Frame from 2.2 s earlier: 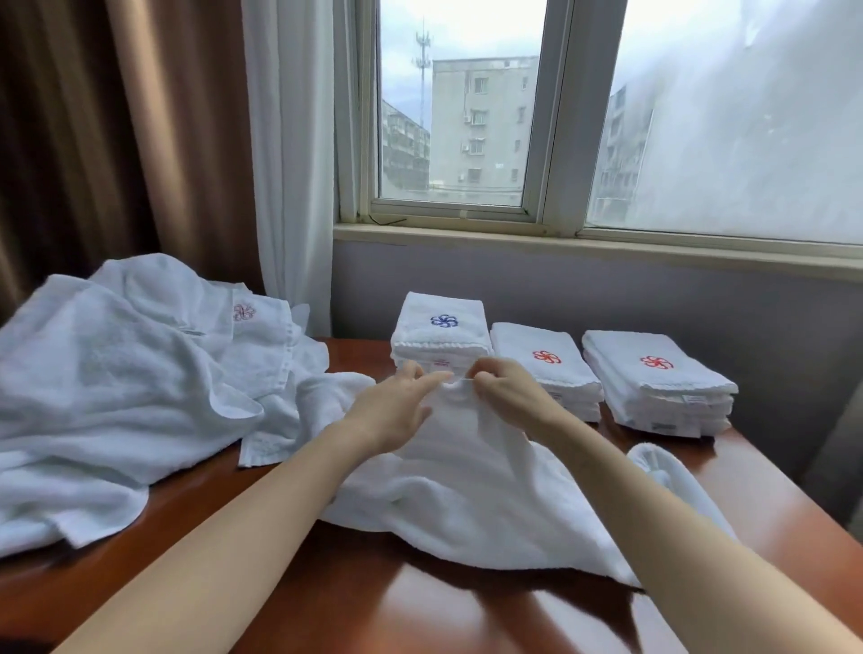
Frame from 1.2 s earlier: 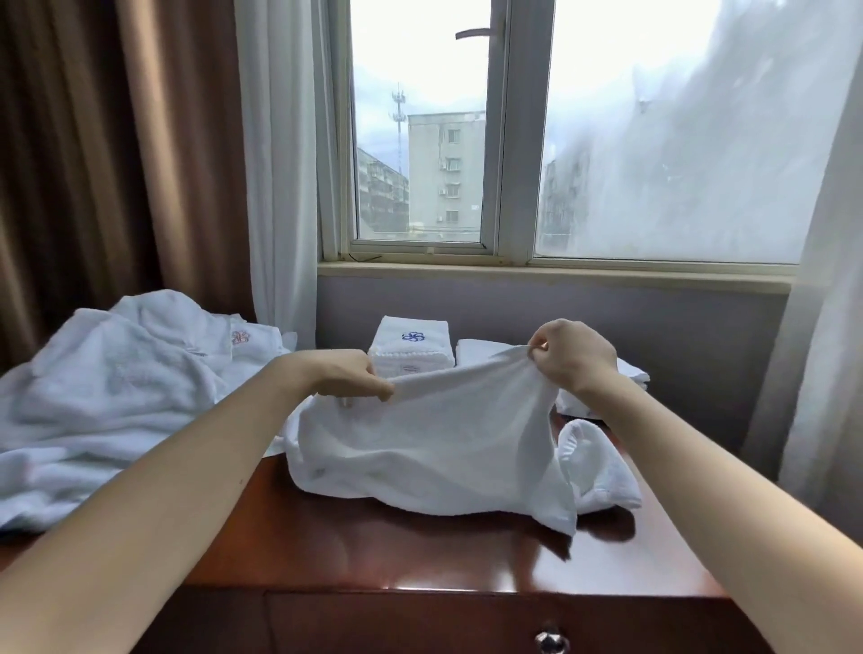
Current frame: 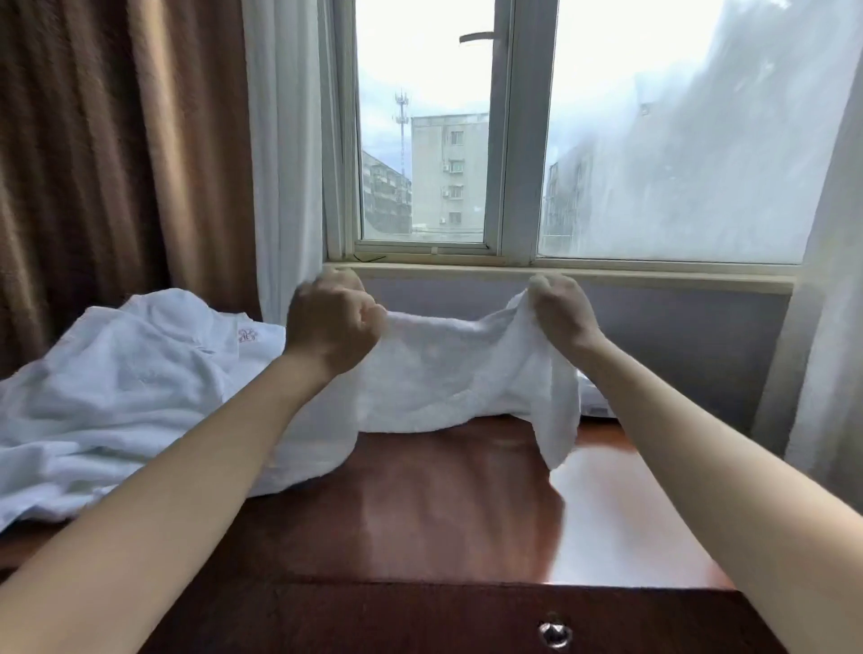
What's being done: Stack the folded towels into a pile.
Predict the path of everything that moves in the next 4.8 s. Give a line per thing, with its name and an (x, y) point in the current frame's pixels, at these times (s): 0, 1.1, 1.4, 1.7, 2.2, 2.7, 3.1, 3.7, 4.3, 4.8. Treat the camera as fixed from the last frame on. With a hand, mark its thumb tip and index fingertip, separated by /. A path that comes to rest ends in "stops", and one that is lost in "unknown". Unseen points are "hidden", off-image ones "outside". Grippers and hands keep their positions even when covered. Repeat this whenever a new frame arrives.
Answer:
white towel with red flower logo: (438, 371) (532, 552) (573, 559) (532, 538) (486, 521) (474, 514) (477, 496) (494, 509) (478, 503) (507, 498)
left hand: (370, 304)/(361, 327) (535, 472)/(542, 472) (576, 475)/(584, 468) (470, 424)/(480, 418) (322, 426)/(330, 441) (317, 458)/(327, 455) (299, 377)/(300, 380) (364, 432)/(371, 418) (361, 418)/(373, 401) (269, 470)/(262, 490)
right hand: (531, 285)/(535, 300) (597, 458)/(593, 466) (652, 461)/(643, 467) (532, 434)/(516, 426) (402, 422)/(386, 423) (392, 447)/(399, 452) (415, 378)/(412, 378) (416, 433)/(418, 415) (375, 427)/(377, 391) (323, 524)/(328, 520)

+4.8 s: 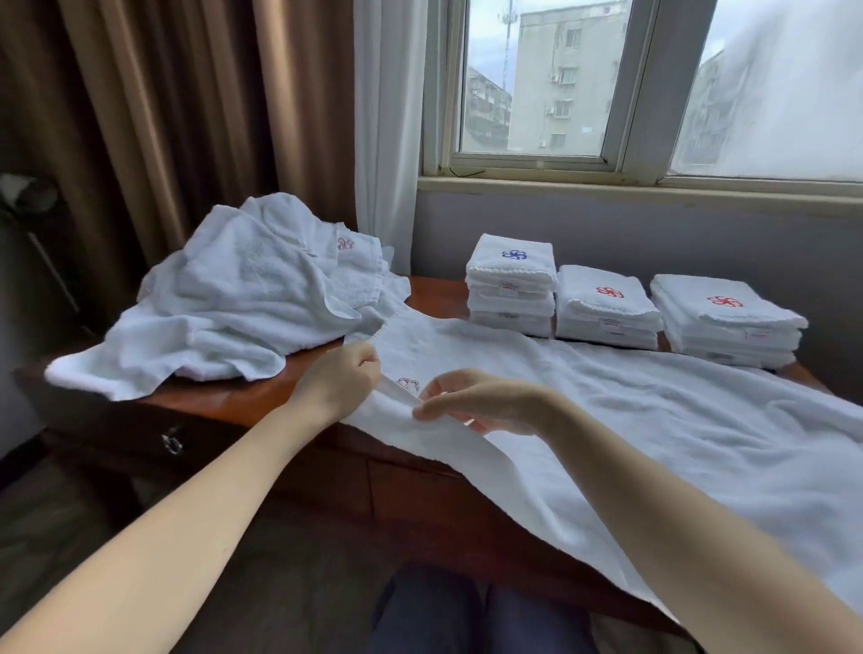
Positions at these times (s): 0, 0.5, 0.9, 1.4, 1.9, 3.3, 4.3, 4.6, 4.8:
white towel with red flower logo: (607, 425) (583, 471) (606, 396) (577, 390) (600, 397) (535, 388) (547, 393) (548, 404) (549, 405)
left hand: (365, 364)/(359, 379) (319, 344)/(323, 354) (336, 326)/(336, 334) (360, 341)/(356, 343) (422, 342)/(429, 330) (710, 358)/(700, 394) (734, 390)/(694, 394) (733, 401)/(701, 409) (723, 417)/(708, 417)
right hand: (413, 417)/(417, 415) (479, 445)/(483, 449) (493, 348)/(505, 367) (482, 368)/(492, 374) (496, 369)/(492, 360) (861, 435)/(834, 411) outside outside outside

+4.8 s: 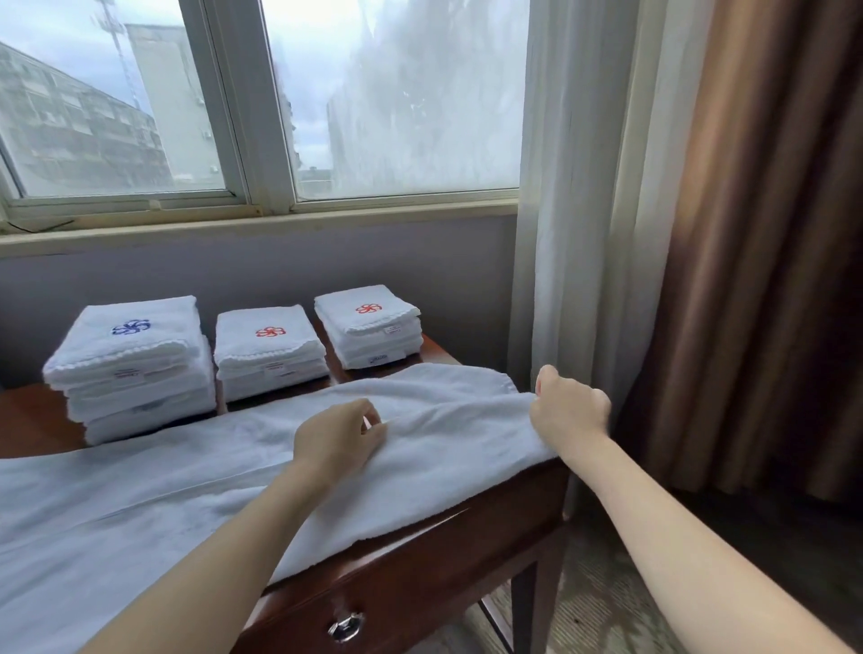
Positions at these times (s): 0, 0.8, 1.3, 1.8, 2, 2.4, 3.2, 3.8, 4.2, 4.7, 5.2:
white towel with red flower logo: (236, 485) (229, 496) (228, 506) (272, 486) (278, 464) (273, 480) (222, 502) (269, 506) (237, 519) (191, 552) (176, 538)
left hand: (383, 416)/(375, 421) (389, 436)/(381, 416) (351, 396)/(354, 378) (339, 387)/(325, 384) (322, 362)/(313, 363) (331, 383)/(321, 381) (357, 445)/(360, 444) (294, 437)/(298, 424) (77, 467)/(87, 438) (29, 478)/(33, 439) outside
right hand: (553, 392)/(545, 387) (430, 416)/(426, 410) (420, 376)/(410, 366) (418, 382)/(401, 379) (443, 342)/(428, 340) (469, 340)/(452, 336) (408, 420)/(405, 415) (352, 422)/(344, 400) (175, 456)/(185, 448) (102, 467)/(88, 447) (69, 427)/(24, 396)

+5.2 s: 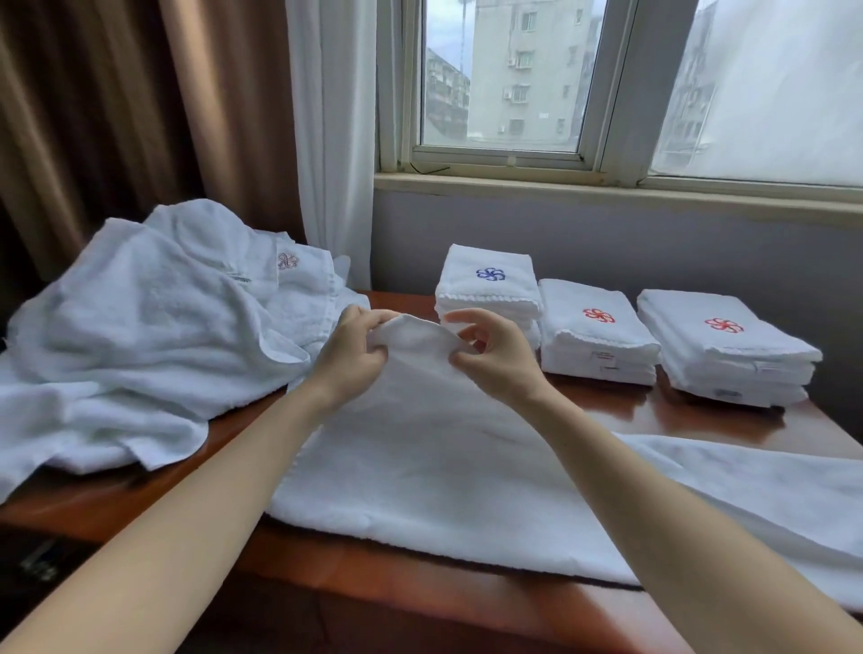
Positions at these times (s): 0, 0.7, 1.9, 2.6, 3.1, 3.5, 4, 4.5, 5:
white towel with red flower logo: (506, 492) (578, 505) (561, 481) (549, 484) (567, 482) (576, 507) (485, 487) (456, 472) (470, 477)
left hand: (384, 340)/(403, 315) (291, 440)/(315, 454) (534, 443)/(526, 408) (836, 532)/(818, 508) outside/(842, 478) (729, 354)/(754, 398) (568, 435)/(577, 439) (527, 397)/(527, 375) (563, 448)/(560, 420)
right hand: (461, 357)/(443, 320) (412, 444)/(404, 436) (591, 459)/(583, 446) outside outside (719, 428)/(776, 342) (676, 437)/(645, 403) (600, 471)/(599, 423) (607, 468)/(608, 424)

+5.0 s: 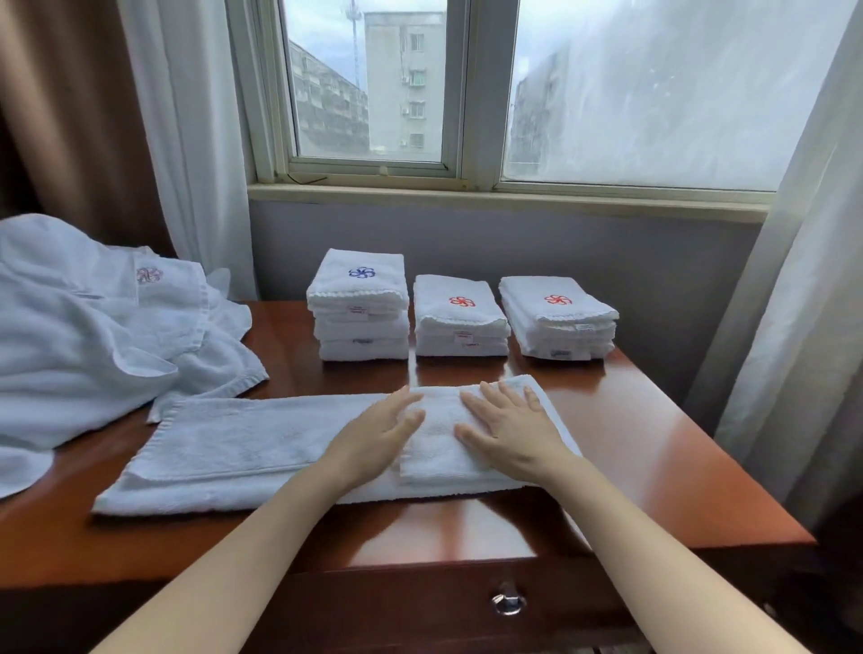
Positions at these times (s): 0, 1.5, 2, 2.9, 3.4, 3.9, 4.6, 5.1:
white towel with red flower logo: (344, 452) (447, 441) (467, 435) (466, 444) (445, 444) (426, 432) (432, 408) (463, 294)
left hand: (420, 411)/(422, 390) (282, 366)/(273, 366) (456, 315)/(469, 327) (472, 405)/(469, 383) (432, 412)/(437, 381) (367, 427)/(382, 406) (371, 453)/(387, 370) (406, 314)/(432, 241)
right hand: (458, 421)/(462, 387) (293, 346)/(273, 360) (506, 374)/(485, 356) (513, 390)/(498, 373) (494, 428)/(497, 395) (466, 438)/(473, 387) (493, 461)/(464, 374) (522, 323)/(506, 246)

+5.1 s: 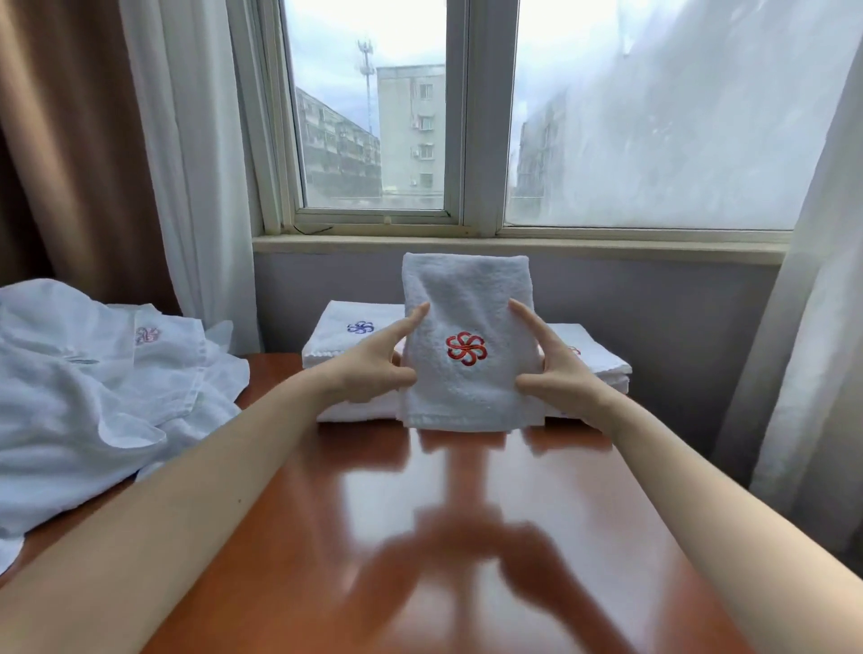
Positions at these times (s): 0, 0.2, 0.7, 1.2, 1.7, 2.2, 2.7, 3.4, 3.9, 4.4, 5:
white towel with red flower logo: (468, 342) (473, 318) (457, 346) (458, 345) (465, 331) stops
second white towel with red logo: hidden hidden hidden hidden hidden (56, 429) (44, 440) (47, 429) (184, 486) (316, 540) (296, 537)
left hand: (402, 379)/(428, 301) (418, 336)/(439, 273) (421, 343)/(434, 302) (431, 335)/(437, 332) (307, 393)/(322, 368) (38, 491)/(59, 454) (13, 499)/(35, 471) (21, 430)/(59, 378) (287, 408)/(250, 429) (418, 453)/(394, 480) (298, 491)/(288, 468)
right hand: (526, 387)/(505, 305) (520, 345)/(504, 277) (499, 345)/(492, 315) (501, 343)/(489, 345) (376, 363)/(346, 338) (165, 447)/(132, 424) (107, 476)/(95, 444) (91, 406)/(71, 399) (365, 357)/(354, 354) (442, 457)/(429, 453) (454, 456)/(465, 467)

